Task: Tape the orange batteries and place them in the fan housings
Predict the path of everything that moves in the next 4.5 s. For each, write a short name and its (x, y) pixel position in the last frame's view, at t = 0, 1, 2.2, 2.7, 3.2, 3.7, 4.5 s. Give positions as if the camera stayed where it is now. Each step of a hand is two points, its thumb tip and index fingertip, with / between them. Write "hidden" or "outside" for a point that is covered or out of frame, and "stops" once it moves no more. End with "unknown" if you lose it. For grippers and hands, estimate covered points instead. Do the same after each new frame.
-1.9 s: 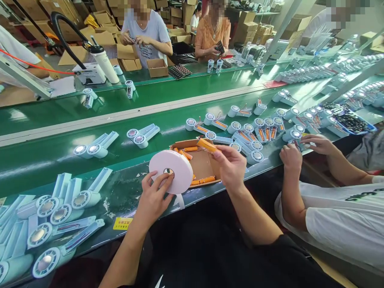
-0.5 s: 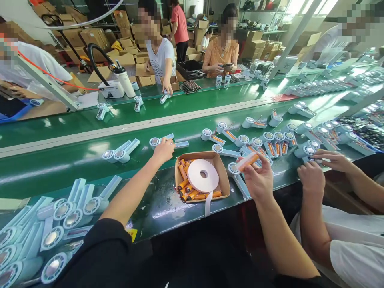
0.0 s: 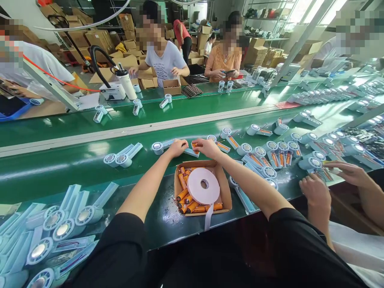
white tape roll: (203, 185) (203, 185) (167, 195) (172, 197) (177, 198) (184, 199) (201, 184)
orange battery: (195, 146) hidden (224, 144) stops
orange battery: hidden hidden hidden (205, 185) (224, 182) (212, 196) (244, 166)
light blue fan housing: (185, 150) (194, 148) (218, 142) stops
left hand: (190, 147)/(187, 147) (199, 140)/(197, 138) (172, 217)/(167, 198) (180, 223)/(171, 203) (178, 218)/(180, 204) (173, 217)/(188, 207) (200, 185)/(199, 172)
right hand: (193, 149)/(191, 144) (195, 151)/(193, 148) (190, 250)/(190, 253) (199, 183)/(195, 175) (228, 173)/(225, 168) (208, 200)/(208, 188) (244, 166)/(252, 154)

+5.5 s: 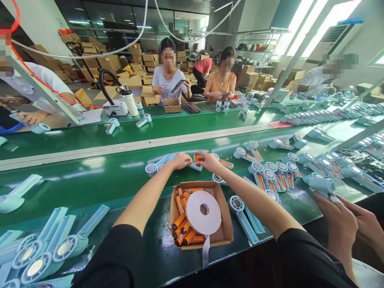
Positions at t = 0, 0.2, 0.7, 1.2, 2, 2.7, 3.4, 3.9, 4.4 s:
white tape roll: (203, 211) (203, 211) (203, 211) (203, 211) (186, 189) (146, 200) (172, 203) (175, 212) (178, 207)
orange battery: (197, 158) (196, 160) (204, 156) (213, 158) (235, 161) stops
orange battery: hidden hidden hidden hidden hidden hidden (199, 185) (206, 217) (215, 202)
light blue fan housing: (190, 164) (191, 164) (196, 162) (198, 163) (229, 158) stops
left hand: (193, 164)/(191, 162) (195, 162)/(193, 158) (199, 160)/(197, 157) (202, 158)/(200, 155) (183, 216)/(192, 197) (161, 221)/(147, 201) (171, 225)/(172, 209) (159, 234)/(180, 217) (169, 226)/(184, 210)
right hand: (195, 164)/(193, 157) (197, 165)/(193, 159) (202, 161)/(198, 156) (199, 169)/(197, 164) (239, 212)/(231, 204) (201, 189)/(204, 190) (197, 186)/(198, 185) (201, 212)/(201, 203) (211, 206)/(210, 192)

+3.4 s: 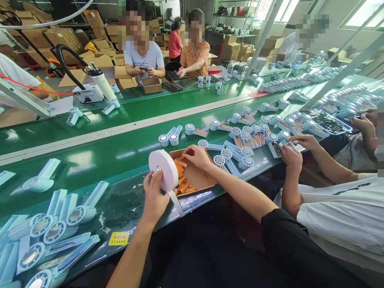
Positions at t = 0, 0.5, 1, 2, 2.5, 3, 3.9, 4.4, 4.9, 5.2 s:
white tape roll: (163, 170) (167, 175) (168, 168) (186, 176) (186, 176) (186, 176) (186, 176) (178, 165) (163, 168) (154, 170)
orange battery: (187, 154) (191, 168) (197, 157) (232, 151) (176, 140) (177, 144) (188, 138) (197, 134) stops
light blue fan housing: (167, 137) (167, 137) (167, 137) (175, 134) (164, 149) (168, 149) (193, 134) stops
left hand: (165, 187)/(164, 173) (156, 193)/(171, 177) (162, 184)/(173, 169) (177, 142)/(175, 137) (168, 154)/(169, 152) (174, 147)/(172, 144) (184, 157)/(184, 148) (178, 186)/(182, 170) unknown
right hand: (184, 155)/(186, 154) (186, 164)/(186, 161) (193, 159)/(193, 152) (231, 149)/(234, 143) (174, 142)/(174, 136) (176, 147)/(174, 145) (205, 148)/(204, 157) (213, 163)/(208, 163) (178, 176)/(176, 177) (178, 161)/(173, 161)

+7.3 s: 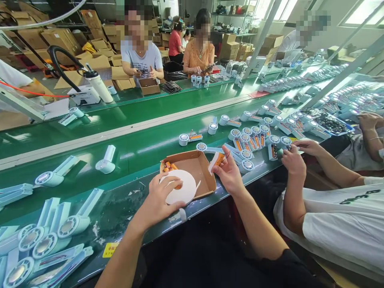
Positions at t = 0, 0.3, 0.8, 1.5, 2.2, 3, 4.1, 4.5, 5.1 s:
white tape roll: (178, 187) (177, 189) (177, 189) (177, 189) (177, 189) (177, 189) (174, 183) (141, 186) (140, 186)
orange battery: (218, 160) (236, 153) (246, 158) (157, 139) (158, 147) hidden (171, 148) stops
light blue fan housing: (213, 126) (213, 126) (214, 120) (155, 152) (160, 151) (160, 150) (165, 147) stops
left hand: (180, 200)/(181, 183) (198, 154)/(198, 150) (215, 129)/(211, 128) (156, 155)/(155, 153) (163, 149)/(160, 145) (166, 144)/(162, 141) (169, 205)/(177, 188) (151, 206)/(141, 188) (152, 204)/(142, 189)
right hand: (210, 166)/(216, 145) (224, 169)/(225, 158) (244, 174)/(245, 167) (161, 144)/(157, 137) (166, 151)/(164, 147) (164, 154)/(166, 152) (195, 160)/(192, 164) (168, 250)/(166, 248) (180, 178)/(175, 175)

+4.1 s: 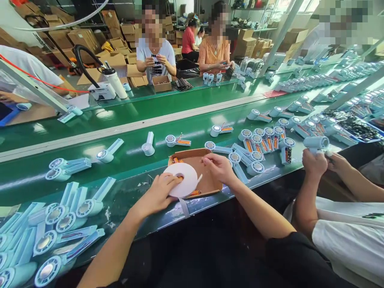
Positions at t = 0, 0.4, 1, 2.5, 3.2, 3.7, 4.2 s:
white tape roll: (180, 179) (149, 178) (148, 178) (167, 186) (170, 185) (181, 184) (184, 177)
orange battery: hidden hidden hidden (182, 176) (180, 182) (244, 149) (233, 168)
left hand: (174, 200)/(183, 184) (157, 199)/(149, 181) (158, 197)/(150, 182) (158, 204)/(169, 189) (158, 200)/(175, 188) (185, 207)/(186, 185) unknown
right hand: (202, 158)/(199, 162) (171, 242)/(169, 240) (186, 175)/(181, 171) (194, 176)/(190, 160) (189, 186)/(186, 169) (249, 148)/(259, 145) (240, 167)/(245, 158)

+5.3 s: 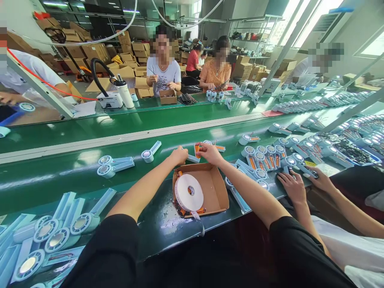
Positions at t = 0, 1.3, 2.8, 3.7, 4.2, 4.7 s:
white tape roll: (189, 192) (189, 194) (167, 190) (179, 194) (191, 196) (201, 192)
orange battery: (197, 150) (216, 150) stops
orange battery: hidden hidden (207, 174) (207, 189) (262, 152) (235, 175)
light blue fan housing: (188, 158) (210, 151) stops
light blue fan housing: (151, 152) (151, 152) (151, 152) (151, 152) (151, 152) (185, 147)
left hand: (188, 163)/(186, 160) (193, 192)/(196, 177) (166, 212)/(167, 193) (163, 209)/(183, 199) (192, 220)/(195, 198) (188, 153)/(184, 150)
right hand: (196, 154)/(194, 147) (223, 176)/(222, 185) (205, 176)/(198, 171) (202, 199)/(208, 196) (254, 153)/(256, 154) (227, 177)/(235, 164)

